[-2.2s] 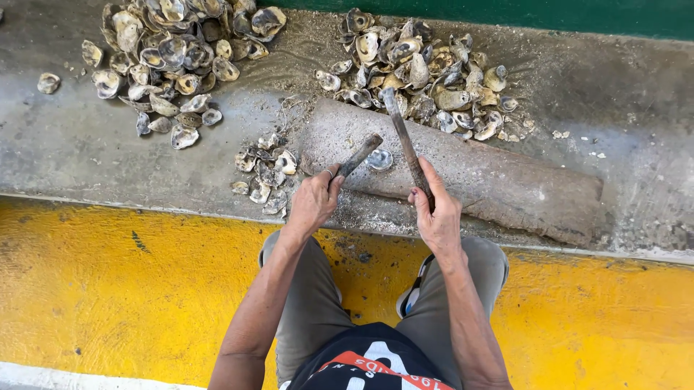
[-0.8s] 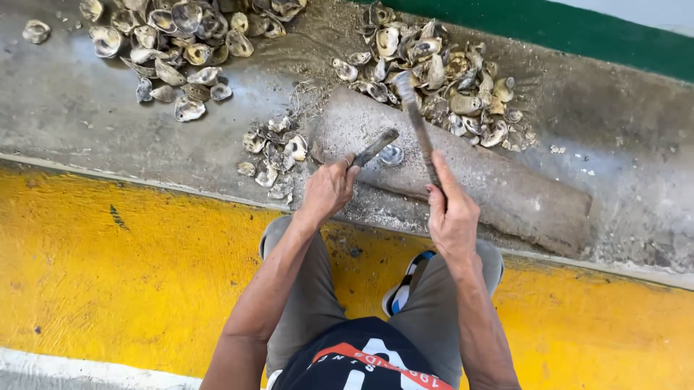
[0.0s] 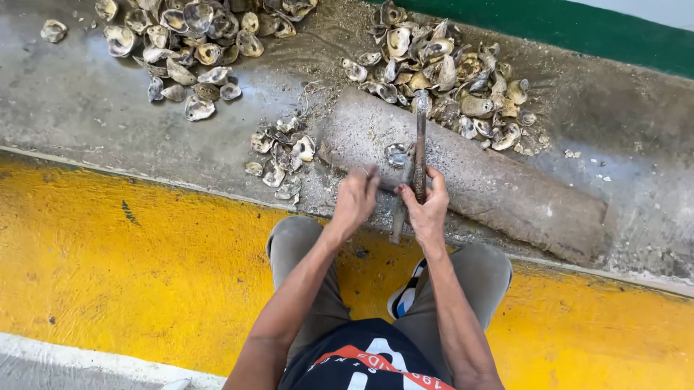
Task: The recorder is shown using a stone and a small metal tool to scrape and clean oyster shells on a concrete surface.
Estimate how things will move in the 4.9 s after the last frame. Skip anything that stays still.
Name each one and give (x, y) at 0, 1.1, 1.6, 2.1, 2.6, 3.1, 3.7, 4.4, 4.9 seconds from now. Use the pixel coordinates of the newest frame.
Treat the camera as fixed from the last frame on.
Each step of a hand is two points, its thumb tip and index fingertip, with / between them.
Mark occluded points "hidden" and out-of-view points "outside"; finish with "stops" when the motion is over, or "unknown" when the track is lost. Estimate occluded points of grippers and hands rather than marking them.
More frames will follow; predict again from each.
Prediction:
small hammer with rusty handle: (420, 149) (463, 146) (454, 167) (454, 161) (460, 161) (459, 167) (461, 162) (469, 164) (469, 158)
gray metal punch tool: (402, 204) (430, 196) (428, 202) (427, 198) (428, 199) (428, 200) (428, 198) (432, 198) (436, 195)
bluish-white oyster shell: (397, 155) (376, 144) (253, 41) hidden hidden hidden hidden hidden hidden
round brownish oyster shell: (389, 14) (389, 14) (389, 14) (389, 14) (389, 14) (395, 26) (408, 24) stops
left hand: (374, 176)/(376, 169) (359, 145)/(359, 145) (254, 62)/(244, 52) (344, 69)/(340, 61) (392, 27)/outside (392, 35)/(385, 17) (363, 67)/(360, 60) (344, 97)/(346, 88) (374, 86)/(373, 77)
right hand: (403, 186)/(418, 169) (430, 188)/(450, 170) (430, 189)/(443, 179) (429, 185)/(441, 175) (432, 184)/(447, 174) (430, 187)/(451, 176) (430, 186)/(450, 174) (435, 183)/(449, 174) (437, 181)/(450, 172)

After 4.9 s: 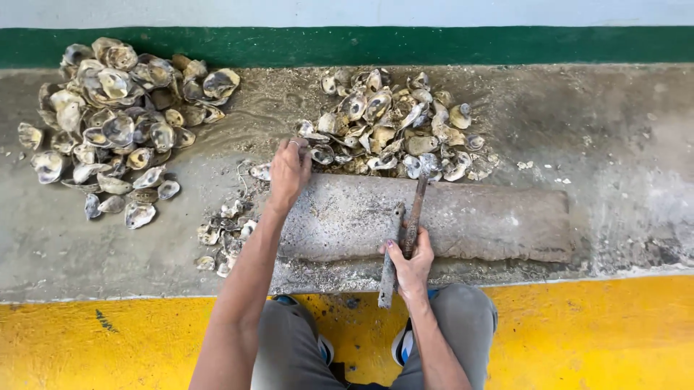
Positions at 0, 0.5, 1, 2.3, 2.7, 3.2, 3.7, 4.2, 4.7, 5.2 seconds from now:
small hammer with rusty handle: (416, 211) (425, 198) (422, 198) (425, 218) (423, 219) (385, 223) (397, 202) (370, 216) stops
gray metal punch tool: (391, 256) (396, 247) (395, 247) (339, 240) (343, 231) (341, 233) stops
long gray stone slab: (423, 220) (422, 209) (408, 211) stops
small gray oyster shell: hidden (324, 118) (323, 123) (354, 225) stops
left hand: (306, 154)/(304, 145) (296, 163)/(289, 151) (311, 126)/(311, 123) (332, 242)/(335, 263) (338, 231)/(340, 249) (337, 226)/(347, 241) stops
right hand: (389, 241)/(400, 229) (393, 234)/(404, 219) (392, 235)/(400, 225) (415, 262)/(409, 245) (412, 264)/(408, 248) (399, 263)/(404, 238) (410, 250)/(415, 229) (391, 250)/(385, 229) (388, 254)/(384, 227) (383, 254)/(383, 228)

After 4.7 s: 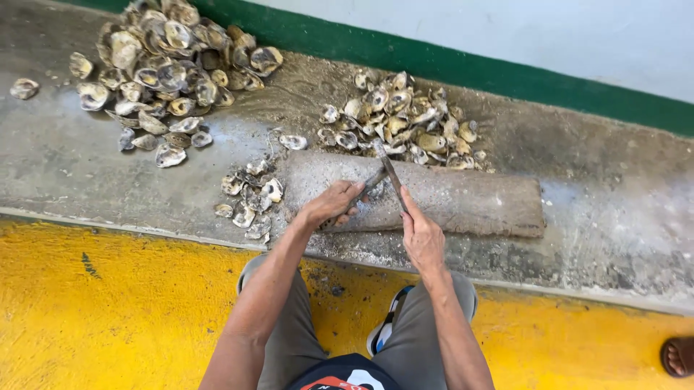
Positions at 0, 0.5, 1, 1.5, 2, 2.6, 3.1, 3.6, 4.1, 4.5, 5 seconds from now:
small hammer with rusty handle: (393, 179) (393, 177) (396, 173) (403, 174) (410, 168) (389, 172) (393, 177) (402, 173) (404, 172) (411, 178) (410, 176)
gray metal punch tool: (359, 195) (360, 191) (361, 191) (361, 189) (363, 191) (381, 204) (384, 220) (390, 214) (391, 216) stops
small gray oyster shell: (374, 191) (374, 191) (374, 191) (374, 191) (374, 191) (374, 191) (375, 186) (373, 186) (355, 175) (322, 174) (284, 163)
left hand: (361, 180)/(363, 198) (362, 182)/(365, 199) (361, 181)/(365, 200) (361, 183)/(363, 203) (358, 184)/(364, 202) (372, 203)/(376, 213) (372, 188)/(360, 173) (367, 186)/(366, 185) (350, 176)/(350, 163) (317, 168)/(317, 164) (275, 162)/(276, 161)
right hand: (403, 214)/(405, 187) (400, 211)/(406, 184) (410, 210)/(412, 187) (415, 210)/(417, 183) (419, 209)/(426, 186) (382, 209)/(393, 197) (384, 216)/(399, 200) (390, 213)/(400, 195) (391, 211)/(401, 194) (395, 207)/(405, 198) (394, 204)/(404, 195)

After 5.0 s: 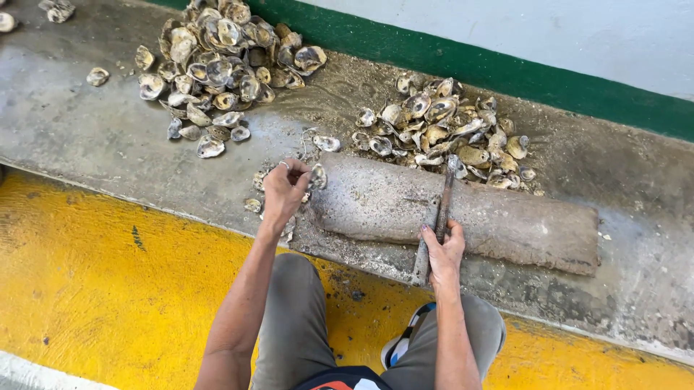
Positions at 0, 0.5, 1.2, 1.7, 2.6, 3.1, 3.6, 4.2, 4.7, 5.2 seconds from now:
small hammer with rusty handle: (446, 200) (447, 200) (447, 203) (459, 199) (420, 199) (409, 198) (414, 205) (436, 189) (436, 186) (418, 203)
gray metal punch tool: (426, 241) (428, 240) (427, 242) (431, 245) (414, 249) (390, 230) (381, 215) stops
white oval oyster shell: (326, 143) (326, 143) (330, 133) (406, 211) stops
left hand: (308, 173)/(309, 172) (239, 104)/(209, 82) (315, 135)/(312, 133) (391, 200)/(389, 203) (391, 229)/(394, 224) (384, 249)/(383, 224) (368, 230)/(375, 209) stops
right hand: (425, 228)/(437, 220) (425, 228)/(438, 219) (425, 229)/(437, 221) (428, 232)/(452, 217) (407, 238)/(430, 219) (417, 236)/(426, 217) (425, 238)/(429, 212) (445, 237)/(453, 211) (445, 234)/(452, 212) (431, 242)/(431, 216)

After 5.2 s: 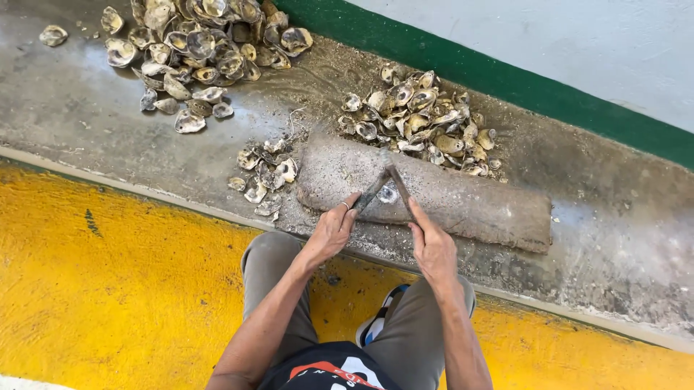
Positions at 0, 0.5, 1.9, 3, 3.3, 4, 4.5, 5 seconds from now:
small hammer with rusty handle: (401, 188) (400, 191) (400, 198) (395, 193) (395, 183) (401, 193) (421, 188) (437, 185)
gray metal punch tool: (365, 198) (365, 198) (363, 203) (364, 201) (374, 212) (385, 240) (399, 240) (409, 235)
white oval oyster shell: (387, 193) (387, 193) (387, 193) (387, 193) (387, 193) (380, 199) (379, 198) (354, 178)
left hand: (355, 209)/(358, 193) (353, 211)/(355, 195) (349, 215)/(354, 200) (350, 216)/(353, 203) (368, 230)/(370, 214) (374, 210)/(376, 189) (379, 206)/(374, 197) (345, 183)/(343, 175)
right hand: (411, 226)/(414, 201) (413, 226)/(414, 202) (411, 233)/(412, 210) (405, 233)/(407, 208) (389, 223)/(407, 199) (384, 232)/(402, 208) (399, 232)/(416, 207) (411, 227)/(431, 204)

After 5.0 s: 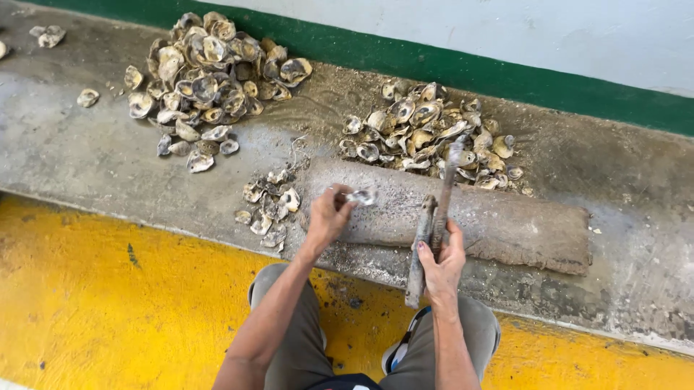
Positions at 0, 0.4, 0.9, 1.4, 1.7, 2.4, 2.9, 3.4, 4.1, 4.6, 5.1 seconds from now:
small hammer with rusty handle: (445, 197) (429, 206) (428, 208) (433, 201) (432, 204) (408, 205) (397, 208) (396, 208) (389, 203) (405, 195) (413, 219)
gray metal punch tool: (420, 251) (409, 253) (409, 254) (411, 253) (411, 257) (399, 256) (394, 257) (391, 255) (386, 250) (374, 224) (373, 222)
white oval oyster shell: (361, 196) (273, 100) (262, 101) stops
small dark-centered oyster shell: (368, 152) (368, 152) (368, 152) (359, 157) (385, 206) (386, 213) (383, 213) (381, 211) (388, 212) stops
left hand: (352, 203)/(350, 194) (276, 120)/(252, 100) (340, 149)/(344, 134) (345, 150)/(348, 148) (371, 199)/(375, 196) (375, 207)/(378, 203) (373, 209)/(376, 206) (373, 206)/(376, 204) (367, 205)/(367, 197) (366, 241)/(367, 222) (361, 231)/(365, 216)
right hand: (420, 243)/(440, 218) (410, 242)/(424, 223) (409, 242)/(424, 222) (410, 242)/(428, 220) (411, 250)/(430, 222) (397, 249)/(416, 220) (391, 250)/(408, 223) (389, 249)/(405, 220) (384, 244)/(401, 215) (412, 238)/(417, 217) (424, 259)/(431, 230)

